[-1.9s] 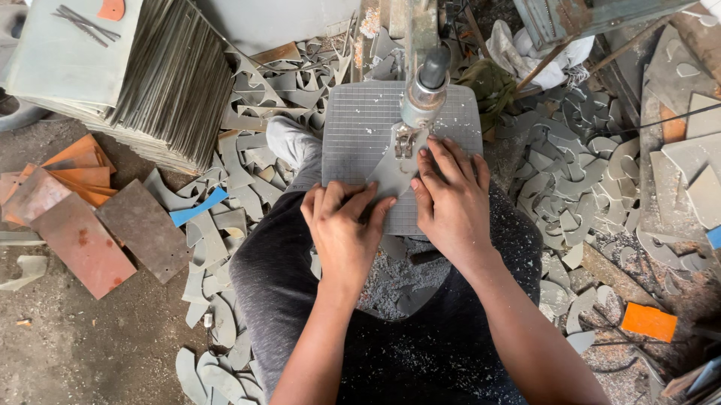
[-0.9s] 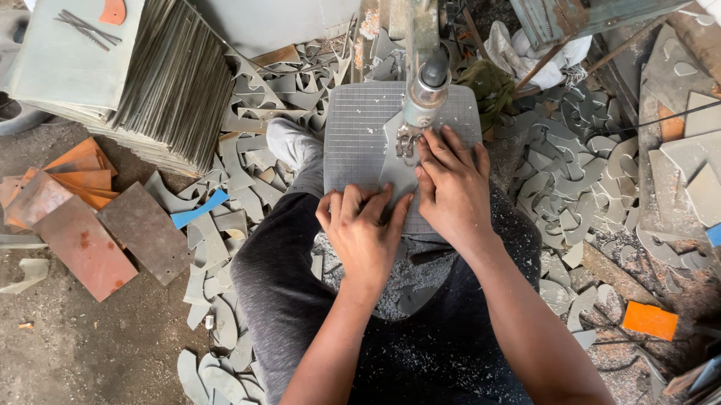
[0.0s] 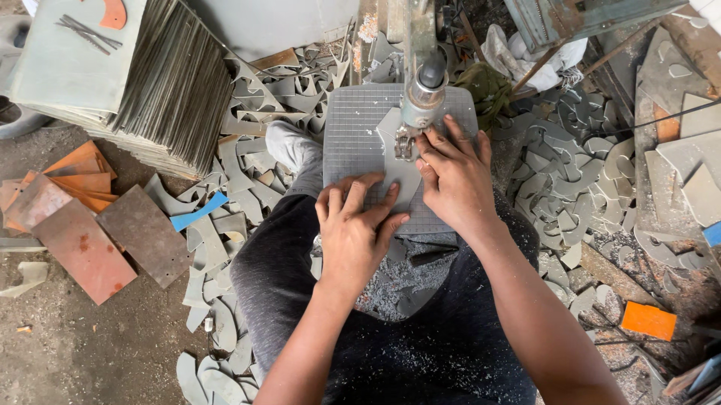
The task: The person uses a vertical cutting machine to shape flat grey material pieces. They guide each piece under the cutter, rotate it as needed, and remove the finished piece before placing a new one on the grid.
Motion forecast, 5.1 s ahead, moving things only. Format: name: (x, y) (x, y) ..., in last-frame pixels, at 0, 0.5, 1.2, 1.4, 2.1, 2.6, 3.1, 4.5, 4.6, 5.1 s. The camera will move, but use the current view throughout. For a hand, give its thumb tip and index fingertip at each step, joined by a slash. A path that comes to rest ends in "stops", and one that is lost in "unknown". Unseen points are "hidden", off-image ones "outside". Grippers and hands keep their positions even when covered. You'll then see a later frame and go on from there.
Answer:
grey C-shaped flat piece: (398, 164) (395, 163) (398, 165) (398, 165) (402, 161) (401, 158) (403, 154) (409, 150) stops
left hand: (409, 220)/(395, 190) (412, 215)/(398, 188) (363, 162)/(379, 134) (365, 158)/(378, 133) (360, 166)/(374, 137) (359, 169)/(372, 140) (382, 162)/(375, 136) (378, 170)/(371, 165) stops
right hand: (423, 165)/(418, 139) (416, 202)/(415, 181) (401, 209)/(418, 169) (404, 206)/(417, 168) (415, 201)/(419, 164) (428, 194)/(423, 163) (425, 194)/(421, 164) (447, 165)/(439, 145) (449, 162)/(439, 144) (442, 172)/(440, 155)

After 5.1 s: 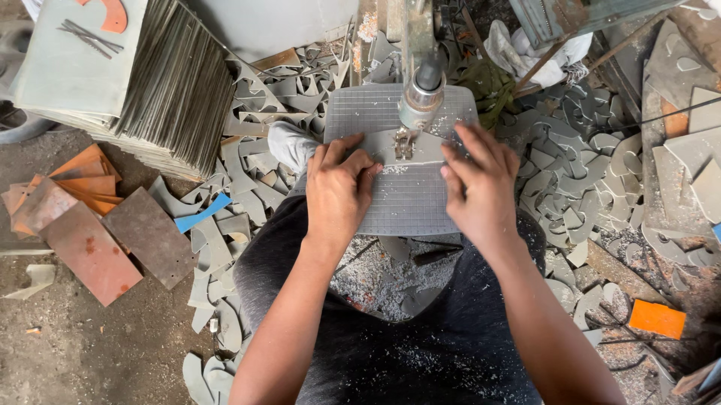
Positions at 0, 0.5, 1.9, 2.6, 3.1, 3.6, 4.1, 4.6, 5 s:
grey C-shaped flat piece: (406, 150) (406, 147) (424, 116) (484, 99) (547, 152) (609, 204) stops
small curved grey offcut: hidden hidden hidden (381, 141) (336, 153) hidden hidden hidden hidden
curved grey flat strip: (394, 247) (394, 247) (394, 247) (394, 247) (394, 247) (394, 247) (394, 247) (394, 257) (393, 266)
left hand: (376, 168)/(369, 165) (374, 164)/(367, 163) (368, 149)/(364, 117) (366, 158)/(358, 157) (316, 169)/(311, 167) (420, 273)/(423, 267) (381, 178)/(372, 180) (360, 167)/(355, 182) (376, 180)/(372, 198)
right hand: (442, 171)/(440, 154) (429, 179)/(437, 151) (437, 137)/(448, 119) (502, 135)/(501, 136) (475, 235)/(463, 231) (449, 295)/(441, 294) (446, 275)/(447, 278) (379, 260)/(377, 256) (371, 262)/(363, 253)

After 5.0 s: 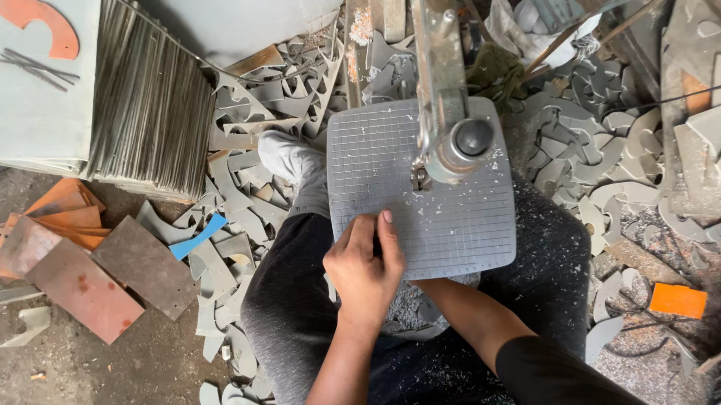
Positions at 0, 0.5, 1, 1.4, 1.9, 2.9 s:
curved grey flat strip: (405, 292) (404, 310) (443, 246) (426, 243) (421, 253) (404, 228)
left hand: (385, 214)/(381, 232) (383, 212)/(384, 223) (441, 281)/(446, 258) (412, 243)/(416, 223) (402, 248)/(394, 209) (392, 247)/(371, 212)
right hand: (378, 279)/(369, 269) (452, 329)/(446, 329) (421, 350)/(451, 261) (433, 260)/(439, 222) (470, 257)/(471, 254) (429, 252)/(434, 225)

